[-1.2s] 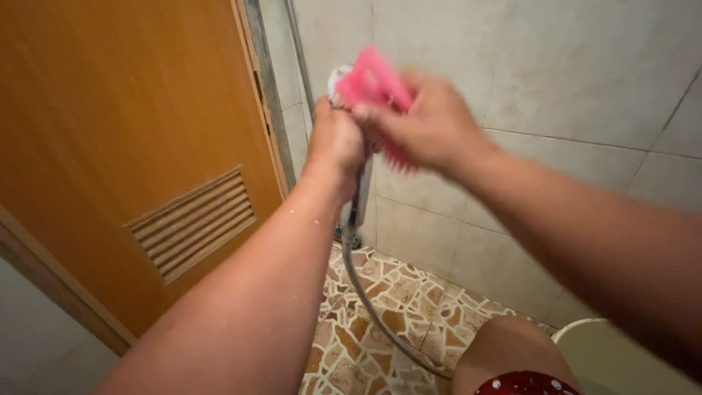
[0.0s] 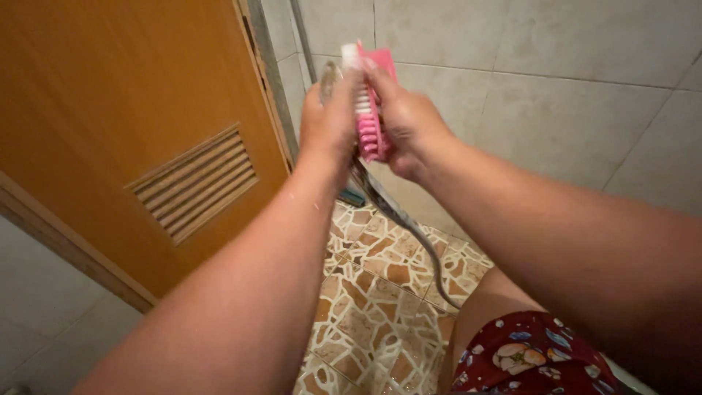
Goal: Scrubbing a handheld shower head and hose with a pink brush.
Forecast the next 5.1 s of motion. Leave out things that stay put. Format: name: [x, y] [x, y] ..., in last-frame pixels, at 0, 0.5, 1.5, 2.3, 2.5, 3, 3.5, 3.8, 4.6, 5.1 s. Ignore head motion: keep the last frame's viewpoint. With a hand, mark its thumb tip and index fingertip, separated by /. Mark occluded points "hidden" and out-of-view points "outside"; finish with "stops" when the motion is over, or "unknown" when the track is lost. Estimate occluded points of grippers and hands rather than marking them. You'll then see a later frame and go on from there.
pink scrub brush: [371, 101] [359, 115] [351, 82] [357, 78] [357, 117] [383, 157] [376, 120] [381, 121] [381, 149] [353, 99]
chrome shower head with hose: [355, 159] [348, 168] [345, 142] [336, 102] [315, 87] [287, 88] [253, 57] [214, 33] [202, 62] [235, 84]
left hand: [343, 57]/[369, 79] [345, 78]/[348, 88] [309, 32]/[353, 56] [308, 0]/[319, 19] outside outside [284, 45]/[305, 72] [231, 5]/[270, 57] [232, 23]/[282, 62] [303, 53]/[346, 64]
right hand: [372, 59]/[353, 87] [357, 79]/[344, 109] [346, 54]/[347, 91] [353, 32]/[342, 75] [346, 79]/[344, 120] [378, 113]/[356, 158] [371, 75]/[349, 112] [374, 94]/[375, 135] [377, 123]/[372, 153] [345, 84]/[346, 107]

